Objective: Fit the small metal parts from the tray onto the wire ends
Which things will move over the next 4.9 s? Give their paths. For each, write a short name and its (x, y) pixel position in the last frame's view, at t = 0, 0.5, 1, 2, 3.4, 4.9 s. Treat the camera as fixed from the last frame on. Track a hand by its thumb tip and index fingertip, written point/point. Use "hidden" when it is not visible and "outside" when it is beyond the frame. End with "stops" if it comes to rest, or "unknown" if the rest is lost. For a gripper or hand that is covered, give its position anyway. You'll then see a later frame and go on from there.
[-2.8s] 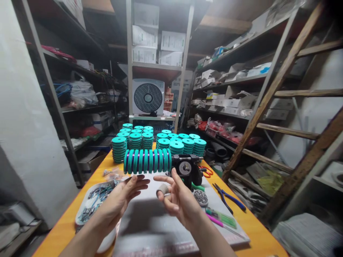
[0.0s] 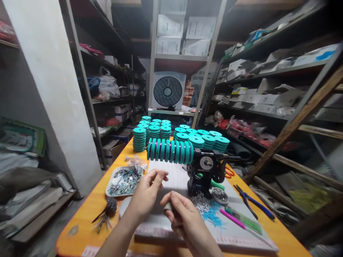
left hand: (165, 169)/(167, 175) (154, 174)/(160, 177) (167, 158)/(169, 166) (157, 217)/(159, 196) (180, 238)/outside unknown
right hand: (170, 190)/(162, 203) (170, 195)/(164, 212) (170, 197)/(165, 215) (166, 208)/(161, 230) (217, 165)/(223, 164) (219, 166)/(225, 161)

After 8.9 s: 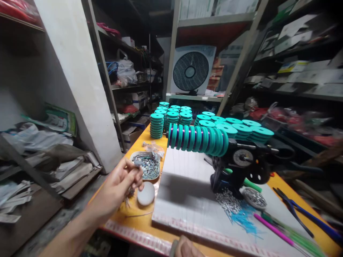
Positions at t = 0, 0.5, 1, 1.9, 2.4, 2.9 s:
bundle of small blue-grey metal sleeves: (137, 164) (153, 217) (128, 255) hidden hidden (88, 189)
left hand: (140, 169)/(133, 176) (171, 214)/(171, 223) (143, 252)/outside unknown

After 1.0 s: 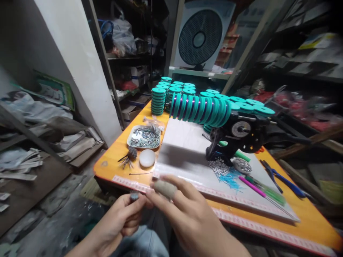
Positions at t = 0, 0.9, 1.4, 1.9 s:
bundle of small blue-grey metal sleeves: (134, 196) hidden hidden (96, 145)
right hand: (161, 213)/(148, 202) (158, 180)/(153, 183) (149, 164)/(151, 163) (156, 164)/(153, 162)

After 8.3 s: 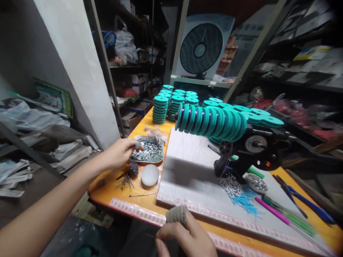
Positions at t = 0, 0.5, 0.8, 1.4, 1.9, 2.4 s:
bundle of small blue-grey metal sleeves: (139, 146) (137, 157) (136, 167) (132, 193) (121, 224) (118, 228)
small metal sleeve: hidden hidden hidden (155, 207) (156, 222) (155, 223)
thin wire strands: hidden hidden hidden (163, 229) (162, 239) (160, 244)
left hand: (138, 150)/(142, 153) (150, 157)/(143, 158) (150, 157)/(144, 157) (162, 204)/(153, 197) (157, 223)/(148, 222) (155, 224)/(149, 225)

